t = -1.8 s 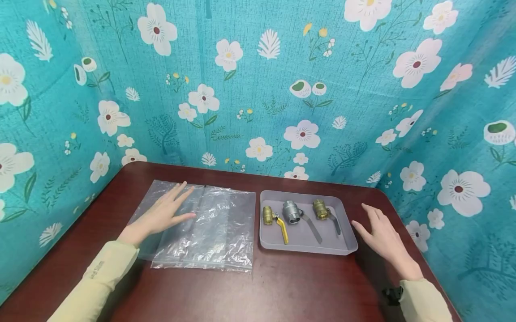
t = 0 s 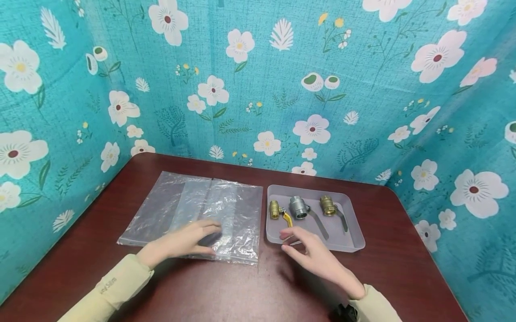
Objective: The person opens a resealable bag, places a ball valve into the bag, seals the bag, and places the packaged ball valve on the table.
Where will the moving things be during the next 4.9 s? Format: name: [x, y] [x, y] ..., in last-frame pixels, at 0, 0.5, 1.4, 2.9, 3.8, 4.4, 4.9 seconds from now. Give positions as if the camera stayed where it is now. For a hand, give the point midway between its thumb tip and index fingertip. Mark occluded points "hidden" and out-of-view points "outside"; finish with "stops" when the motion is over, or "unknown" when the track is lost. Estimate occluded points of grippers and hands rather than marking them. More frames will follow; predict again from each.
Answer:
clear resealable plastic bag: [235, 219] [235, 219] [235, 220] [236, 219] [242, 228] [254, 246] [258, 259]
left hand: [222, 242] [225, 250] [225, 253] [228, 244] [236, 244] [246, 247] [255, 245]
right hand: [285, 240] [260, 253] [246, 260] [254, 247] [271, 248] [283, 256] [298, 253]

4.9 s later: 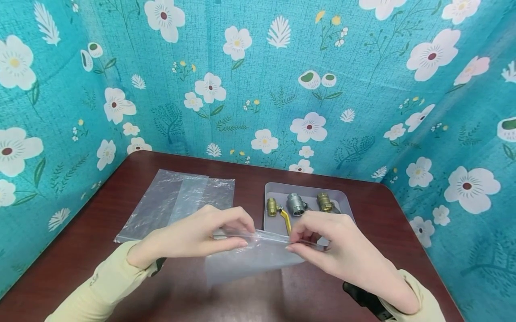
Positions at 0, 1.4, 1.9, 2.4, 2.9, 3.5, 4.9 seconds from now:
clear resealable plastic bag: [256, 255] [258, 274] [257, 275] [255, 274] [251, 272] stops
left hand: [253, 241] [258, 229] [259, 230] [258, 229] [258, 228] [259, 226] [258, 231]
right hand: [295, 249] [293, 231] [294, 232] [289, 232] [287, 232] [286, 230] [287, 235]

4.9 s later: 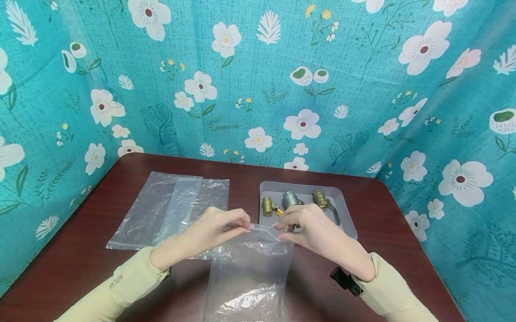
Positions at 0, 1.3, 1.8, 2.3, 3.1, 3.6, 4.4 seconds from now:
clear resealable plastic bag: [249, 273] [244, 270] [239, 270] [239, 269] [242, 269] [245, 271] [249, 271]

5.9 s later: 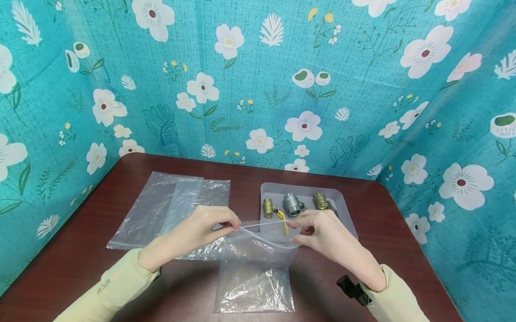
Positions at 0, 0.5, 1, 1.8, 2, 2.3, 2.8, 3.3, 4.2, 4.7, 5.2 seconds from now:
left hand: [241, 231] [240, 235] [247, 232] [247, 233] [247, 235] [248, 237] [249, 237] [252, 237] stops
right hand: [293, 233] [296, 231] [291, 234] [286, 239] [285, 239] [284, 237] [303, 212] [327, 198] [329, 200] [329, 201] [324, 204]

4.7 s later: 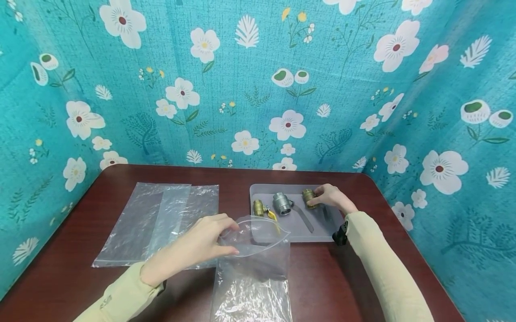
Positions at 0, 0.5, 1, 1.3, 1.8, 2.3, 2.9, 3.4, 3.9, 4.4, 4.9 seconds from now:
brass ball valve with dark handle: [311, 199] [310, 200] [308, 199] [305, 198] [304, 199] [302, 199] [302, 199] [304, 198] [300, 190] [291, 185] [279, 184]
left hand: [242, 242] [242, 242] [241, 242] [241, 243] [240, 242] [240, 243] [240, 243] [240, 241] [241, 238] [242, 234] [243, 230]
right hand: [317, 198] [313, 201] [312, 200] [309, 201] [309, 201] [307, 203] [307, 198] [310, 195] [308, 187] [301, 184] [291, 183]

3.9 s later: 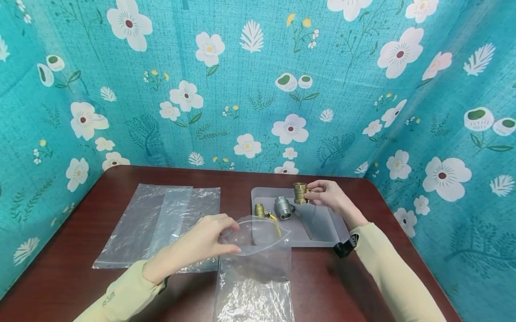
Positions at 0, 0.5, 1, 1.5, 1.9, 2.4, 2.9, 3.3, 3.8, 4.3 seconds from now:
clear resealable plastic bag: [254, 275] [254, 272] [253, 269] [254, 265] [254, 263] [250, 263] [254, 266] [256, 267] [258, 272] [250, 267]
brass ball valve with dark handle: [303, 194] [295, 189] [285, 188] [273, 193] [262, 204] [258, 219] [254, 229] [255, 235] [256, 241] [253, 260]
left hand: [243, 241] [244, 237] [245, 233] [248, 229] [247, 225] [246, 227] [250, 229] [251, 230] [253, 230] [253, 234]
right hand: [310, 191] [304, 188] [294, 187] [282, 192] [273, 203] [267, 219] [262, 229] [259, 236] [262, 246] [259, 247]

